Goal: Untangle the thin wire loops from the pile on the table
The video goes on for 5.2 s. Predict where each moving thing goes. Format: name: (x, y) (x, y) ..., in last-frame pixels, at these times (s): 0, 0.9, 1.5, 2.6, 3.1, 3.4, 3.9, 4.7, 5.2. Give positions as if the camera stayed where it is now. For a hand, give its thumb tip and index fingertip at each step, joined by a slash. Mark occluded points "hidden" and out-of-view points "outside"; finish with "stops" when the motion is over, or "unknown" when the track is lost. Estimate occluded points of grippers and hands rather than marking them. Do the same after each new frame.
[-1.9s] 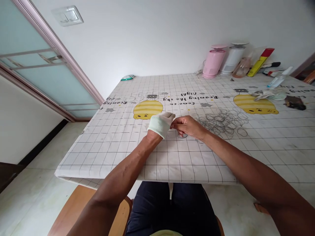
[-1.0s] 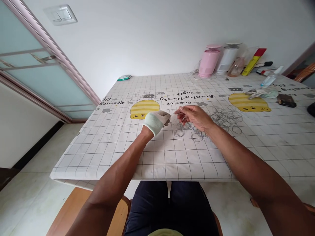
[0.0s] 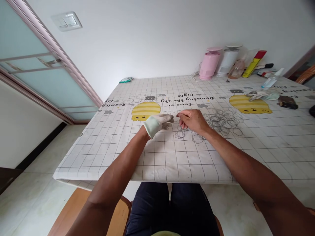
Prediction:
thin wire loop: (175, 118) (178, 116) (175, 115) (170, 118) (171, 114) (174, 114) (175, 113) (182, 107) (170, 100)
left hand: (173, 117)/(174, 118) (178, 120)/(179, 120) (170, 114)/(171, 121) (167, 108)/(168, 110) (163, 104)/(165, 110) (169, 115)/(170, 117) (169, 113)/(172, 114) (161, 113)/(163, 118) (164, 117)/(168, 121)
right hand: (176, 115)/(177, 121) (179, 111)/(179, 117) (178, 113)/(179, 120) (173, 122)/(173, 128) (177, 117)/(177, 122) (178, 115)/(177, 118) (180, 108)/(181, 116) (182, 107)/(185, 109) (170, 99)/(173, 99)

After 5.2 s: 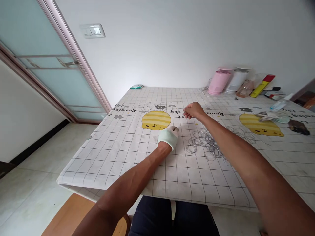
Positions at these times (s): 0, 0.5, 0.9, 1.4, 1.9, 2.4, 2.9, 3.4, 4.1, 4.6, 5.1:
thin tangled wire loop: hidden hidden hidden (193, 134) (196, 133) (200, 130) (197, 130) (201, 129) (198, 131) stops
left hand: (176, 129)/(179, 133) (178, 130)/(181, 134) (177, 130)/(180, 133) (175, 130)/(177, 134) (176, 130)/(178, 134) (179, 130)/(179, 127) (184, 132)/(184, 128) (186, 131)/(184, 128) (184, 136)/(186, 124) (189, 137)/(192, 129) (192, 138)/(195, 133)
right hand: (181, 111)/(184, 111) (179, 108)/(181, 108) (186, 108)/(187, 109) (192, 131)/(191, 130) (196, 127)/(196, 129) (204, 123)/(204, 126) (200, 127)/(199, 129) (208, 122)/(206, 124) (204, 122)/(203, 124) (207, 119)/(205, 121) (209, 117)/(209, 120)

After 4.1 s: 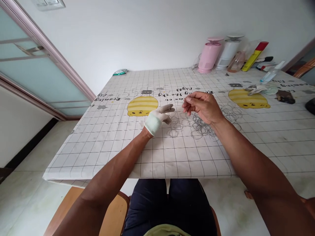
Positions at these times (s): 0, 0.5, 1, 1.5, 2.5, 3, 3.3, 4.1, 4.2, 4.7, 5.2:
left hand: (169, 119)/(172, 105) (174, 118)/(178, 110) (177, 119)/(181, 114) (176, 119)/(178, 116) (171, 115)/(174, 111) (169, 115)/(173, 114) (163, 119)/(166, 119) (168, 106)/(170, 105) (171, 110)/(174, 110) (171, 112)/(174, 113) (172, 113)/(175, 115)
right hand: (186, 99)/(186, 102) (189, 96)/(188, 99) (191, 93)/(192, 97) (189, 95)/(190, 98) (177, 112)/(185, 114) (186, 101)/(191, 106) (189, 97)/(193, 103) (181, 103)/(183, 109) (180, 104)/(182, 110) (182, 101)/(182, 106) (183, 100)/(182, 104)

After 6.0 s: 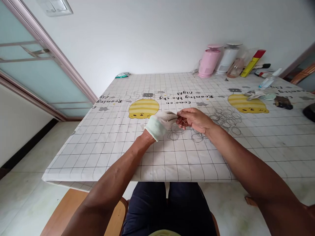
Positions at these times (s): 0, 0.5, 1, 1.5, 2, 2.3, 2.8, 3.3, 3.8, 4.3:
thin tangled wire loop: (177, 119) (176, 117) (176, 115) (175, 113) (177, 113) (176, 113) (174, 109) stops
left hand: (175, 119)/(180, 121) (175, 118)/(175, 123) (174, 113)/(174, 111) (169, 116)/(174, 111) (173, 119)/(177, 112) (174, 120)/(178, 113) (169, 112)/(171, 106) (174, 113)/(177, 111) (172, 113)/(176, 113) (172, 111)/(176, 110)
right hand: (177, 113)/(178, 118) (179, 109)/(175, 108) (178, 108)/(177, 113) (179, 111)/(177, 115) (181, 110)/(181, 119) (180, 110)/(180, 118) (180, 111)/(178, 103) (180, 111)/(175, 111) (179, 113)/(173, 113) (178, 111)/(175, 111)

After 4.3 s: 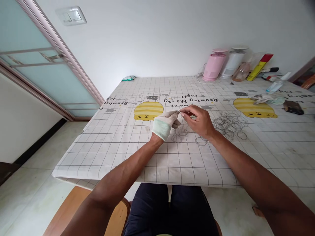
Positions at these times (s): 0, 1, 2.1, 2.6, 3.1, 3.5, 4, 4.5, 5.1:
thin tangled wire loop: (180, 114) (182, 117) (182, 120) (180, 119) (180, 120) (183, 121) (183, 117) (186, 114) (184, 116)
left hand: (177, 114)/(180, 113) (183, 115)/(184, 120) (180, 120)/(183, 120) (177, 119)/(178, 128) (180, 124)/(180, 131) (180, 120)/(183, 126) (179, 119)/(182, 126) (181, 118)/(183, 117) (181, 118)/(184, 120)
right hand: (183, 114)/(180, 114) (183, 114)/(182, 115) (184, 117)/(183, 121) (182, 116)/(186, 121) (182, 117)/(186, 122) (189, 111)/(187, 102) (185, 110)/(182, 112) (190, 107)/(185, 109) (189, 104)/(186, 110)

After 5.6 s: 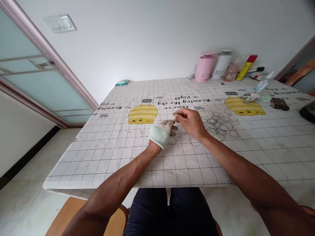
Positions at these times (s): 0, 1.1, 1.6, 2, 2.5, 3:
thin tangled wire loop: (175, 119) (174, 116) (171, 118) (168, 119) stops
left hand: (171, 120)/(175, 122) (168, 119)/(169, 118) (168, 115)/(170, 117) (165, 116)/(167, 114) (165, 116)/(167, 114) (164, 113)/(166, 114)
right hand: (175, 114)/(174, 117) (181, 113)/(178, 117) (176, 117)/(173, 120) (172, 122)/(169, 120) (173, 121)/(168, 120) (175, 119)/(170, 118)

